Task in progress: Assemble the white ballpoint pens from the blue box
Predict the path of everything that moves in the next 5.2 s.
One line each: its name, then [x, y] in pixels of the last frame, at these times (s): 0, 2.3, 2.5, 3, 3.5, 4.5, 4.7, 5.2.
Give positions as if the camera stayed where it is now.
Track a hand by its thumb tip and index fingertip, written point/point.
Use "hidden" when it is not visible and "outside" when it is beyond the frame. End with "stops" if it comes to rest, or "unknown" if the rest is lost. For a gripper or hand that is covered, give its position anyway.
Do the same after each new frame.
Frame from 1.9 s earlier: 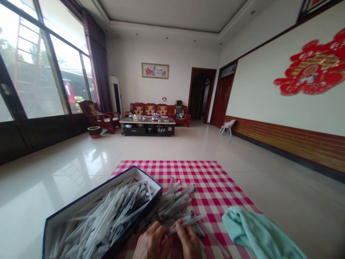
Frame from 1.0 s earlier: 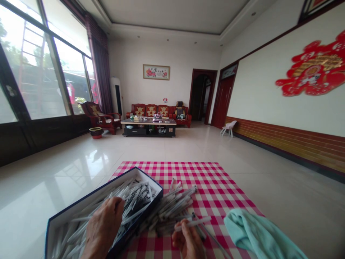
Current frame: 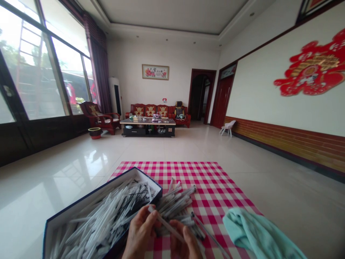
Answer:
white ballpoint pen: [168, 227] [172, 218] hidden hidden hidden hidden hidden hidden
left hand: [158, 209]/[157, 207] [161, 234]/[162, 239] [136, 196]/[136, 204] [152, 213]/[155, 217] [162, 218]/[164, 220] [167, 242]/[169, 242] [166, 243]/[169, 245] [166, 242]/[169, 245]
right hand: [185, 225]/[172, 224] [176, 231]/[168, 226] [176, 229]/[167, 228] [176, 230]/[171, 243] [175, 230]/[170, 242] [175, 228]/[173, 232] [176, 227]/[174, 237] [176, 228]/[173, 236]

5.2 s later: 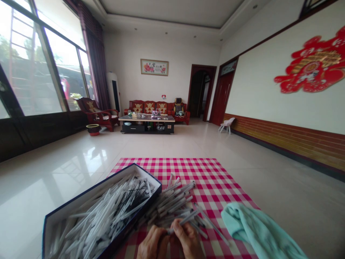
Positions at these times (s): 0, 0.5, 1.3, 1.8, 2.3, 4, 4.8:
right hand: [175, 222]/[173, 230] [175, 223]/[173, 228] [174, 224]/[172, 227] [175, 224]/[172, 226] [175, 224]/[172, 227] [180, 219]/[177, 218] [178, 220]/[176, 219]

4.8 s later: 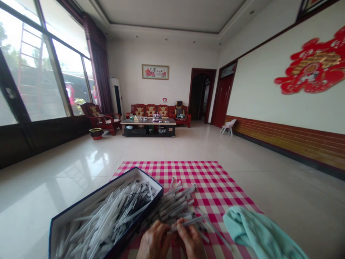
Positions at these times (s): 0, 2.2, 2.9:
white ballpoint pen: [189, 222] [164, 224] [184, 226]
left hand: [170, 232]/[171, 237] [158, 214]/[154, 209] [170, 238]/[172, 232]
right hand: [180, 223]/[178, 222] [176, 232]/[171, 225] [176, 228]/[175, 235]

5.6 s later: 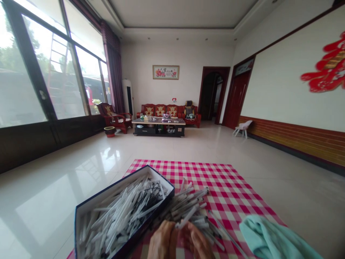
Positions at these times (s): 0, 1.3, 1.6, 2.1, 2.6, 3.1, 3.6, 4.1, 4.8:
left hand: [171, 224]/[174, 227] [170, 219]/[172, 224] [170, 223]/[173, 226] [181, 236]/[184, 237] [180, 235]/[183, 243] [181, 235]/[183, 236] [178, 230]/[178, 248] [178, 231]/[178, 246] [178, 230]/[176, 250]
right hand: [193, 231]/[183, 223] [194, 225]/[187, 237] [192, 226]/[186, 231] [192, 226]/[188, 229] [191, 227]/[188, 234] [191, 228]/[188, 229] stops

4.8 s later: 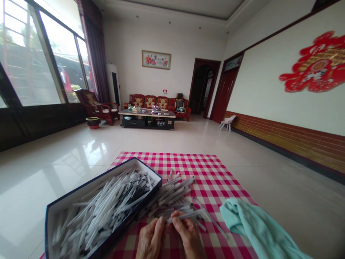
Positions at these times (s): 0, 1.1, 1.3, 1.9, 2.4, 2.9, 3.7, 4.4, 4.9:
white ballpoint pen: [185, 216] [185, 215] [185, 216] [186, 216] [190, 213] [190, 212] [189, 212] [189, 211] [182, 207]
left hand: [164, 218]/[162, 236] [163, 216]/[162, 234] [165, 220]/[165, 230] [165, 220]/[164, 232] [165, 220]/[163, 233] [146, 190]/[147, 187] [165, 218]/[168, 226] [119, 197]/[117, 194] [148, 206]/[148, 201]
right hand: [175, 218]/[173, 216] [175, 218]/[173, 217] [174, 218]/[173, 216] [174, 218]/[173, 216] [180, 214]/[177, 211] [180, 213]/[178, 212] [181, 212]/[179, 210] [181, 212]/[179, 210] [172, 221]/[168, 222]

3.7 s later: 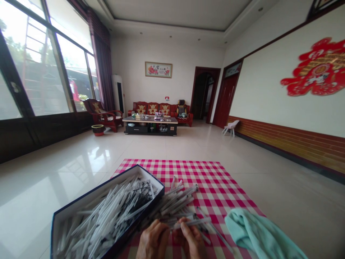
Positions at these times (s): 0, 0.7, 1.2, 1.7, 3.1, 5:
white ballpoint pen: [192, 222] [192, 222] [184, 217] [163, 227] [186, 226] hidden
left hand: [167, 228]/[171, 237] [121, 206]/[120, 203] [150, 216]/[150, 210] [158, 215]/[157, 208] [171, 233]/[169, 251] [119, 209]/[120, 211]
right hand: [183, 223]/[181, 221] [183, 223]/[181, 221] [174, 232]/[170, 234] [178, 233]/[171, 232] [180, 225]/[178, 234] unknown

